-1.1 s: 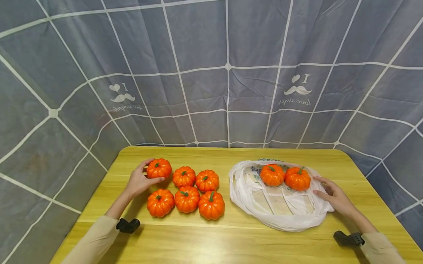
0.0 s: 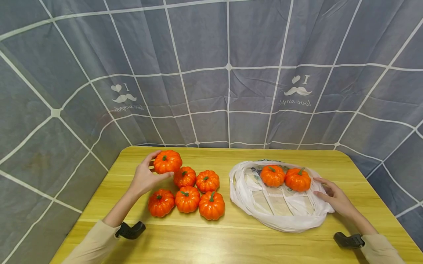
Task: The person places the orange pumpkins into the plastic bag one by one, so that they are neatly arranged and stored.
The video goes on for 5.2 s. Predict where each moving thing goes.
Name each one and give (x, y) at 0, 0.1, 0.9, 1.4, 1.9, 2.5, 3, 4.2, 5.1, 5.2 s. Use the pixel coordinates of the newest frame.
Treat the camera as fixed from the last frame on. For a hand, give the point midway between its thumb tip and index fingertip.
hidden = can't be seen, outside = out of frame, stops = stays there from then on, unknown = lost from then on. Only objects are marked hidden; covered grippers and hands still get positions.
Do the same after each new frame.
small orange pumpkin: (168, 162) (171, 163) (189, 166) (205, 167) (223, 168) (240, 171) (248, 171) (255, 175) stops
left hand: (165, 162) (167, 162) (187, 165) (202, 166) (222, 167) (239, 170) (247, 171) (254, 175) stops

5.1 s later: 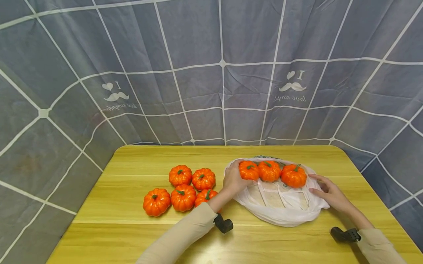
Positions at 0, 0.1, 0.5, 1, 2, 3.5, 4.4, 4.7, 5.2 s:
left hand: (248, 171) (247, 171) (245, 170) (244, 170) (241, 170) (182, 170) (157, 184) (153, 191) (152, 200)

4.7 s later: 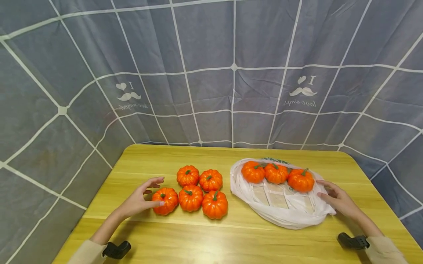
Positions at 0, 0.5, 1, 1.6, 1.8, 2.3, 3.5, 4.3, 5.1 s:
small orange pumpkin: (165, 201) (165, 201) (165, 201) (165, 201) (164, 201) (164, 202) (169, 188) (208, 179) (240, 181)
left hand: (162, 190) (161, 198) (161, 200) (162, 200) (163, 200) (162, 200) (167, 186) (207, 178) (239, 180)

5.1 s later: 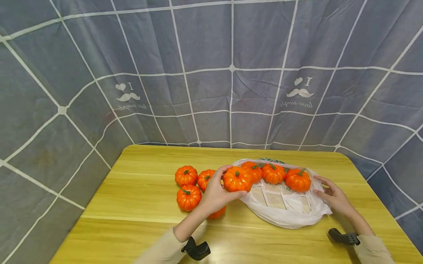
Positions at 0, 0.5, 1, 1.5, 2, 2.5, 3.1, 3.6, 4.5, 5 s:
small orange pumpkin: (238, 180) (257, 185) (273, 185) (286, 190) (290, 195) (297, 197) (298, 199) (301, 201) stops
left hand: (237, 179) (257, 183) (274, 184) (286, 189) (290, 196) (296, 198) (297, 199) (299, 202) (297, 200) (286, 192)

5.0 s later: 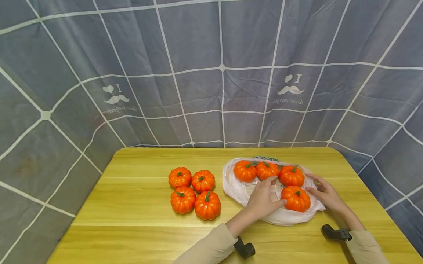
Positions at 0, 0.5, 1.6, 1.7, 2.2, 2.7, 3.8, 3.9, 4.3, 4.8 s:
left hand: (280, 189) (268, 178) (205, 161) (200, 162) (179, 163) (173, 169) (176, 173) stops

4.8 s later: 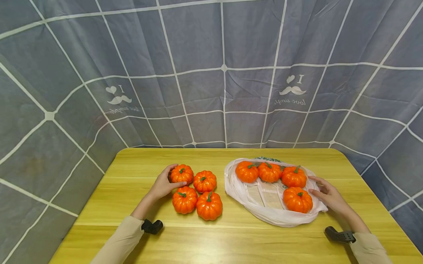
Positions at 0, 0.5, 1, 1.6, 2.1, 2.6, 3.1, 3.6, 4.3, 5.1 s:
small orange pumpkin: (182, 175) (181, 175) (178, 169) (177, 160) (185, 159) (206, 161) (234, 169) (256, 179) (269, 189) (272, 189)
left hand: (179, 174) (178, 173) (174, 168) (173, 160) (182, 159) (202, 160) (231, 169) (255, 178) (269, 188) (272, 189)

